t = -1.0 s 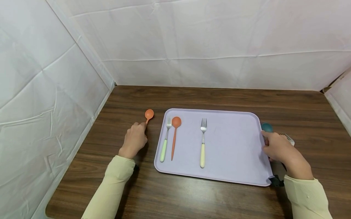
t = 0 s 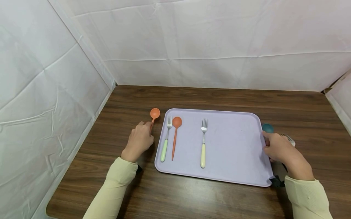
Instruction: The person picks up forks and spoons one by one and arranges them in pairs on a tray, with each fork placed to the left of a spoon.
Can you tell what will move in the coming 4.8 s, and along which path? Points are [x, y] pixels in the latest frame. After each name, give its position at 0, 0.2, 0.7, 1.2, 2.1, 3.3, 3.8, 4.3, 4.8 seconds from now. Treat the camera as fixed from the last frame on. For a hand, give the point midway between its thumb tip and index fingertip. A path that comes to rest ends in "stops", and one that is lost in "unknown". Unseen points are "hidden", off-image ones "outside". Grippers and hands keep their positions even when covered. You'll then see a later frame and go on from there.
orange plastic spoon: [152, 125] [152, 126] [155, 127] [159, 127] [165, 129] [178, 130] [185, 132] [191, 133] [199, 134]
left hand: [153, 130] [154, 131] [156, 131] [160, 130] [166, 132] [178, 133] [183, 137] [189, 137] [194, 140]

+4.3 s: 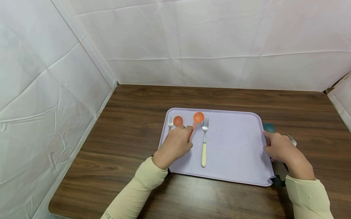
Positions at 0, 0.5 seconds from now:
orange plastic spoon: [192, 132] [200, 133]

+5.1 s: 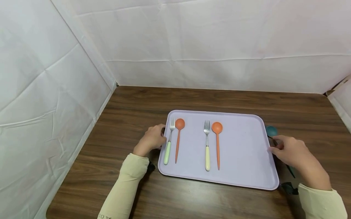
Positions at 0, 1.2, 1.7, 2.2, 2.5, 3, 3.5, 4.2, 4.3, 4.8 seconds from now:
fork with light blue handle: [307, 147] [307, 147] [300, 162] [298, 164] [299, 165] [295, 161] [283, 159] [274, 156] [273, 156] [267, 153]
right hand: [270, 143] [294, 149] [304, 160] [303, 164] [301, 165] [296, 161] [284, 158] [274, 157] [273, 156] [266, 154]

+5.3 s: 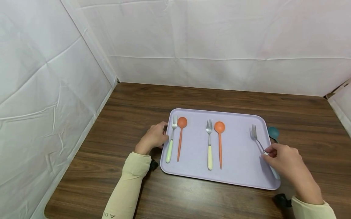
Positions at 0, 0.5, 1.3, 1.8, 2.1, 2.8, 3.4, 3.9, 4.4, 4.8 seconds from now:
fork with light blue handle: [265, 152] [258, 152] [254, 152] [250, 151] stops
teal plastic spoon: [278, 142] [278, 142] [278, 142] [278, 142] [278, 142] [278, 142] [278, 142] [278, 142] [279, 150] [278, 150]
right hand: [262, 153] [256, 154] [257, 166] [249, 164] [250, 161] [263, 157] [273, 158] [279, 157] [282, 159] [283, 159]

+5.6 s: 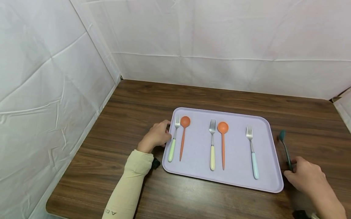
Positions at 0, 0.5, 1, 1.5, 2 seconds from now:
teal plastic spoon: [287, 153] [284, 152] [276, 151] [274, 152] [267, 152]
right hand: [287, 164] [285, 162] [280, 161] [278, 161] [266, 160]

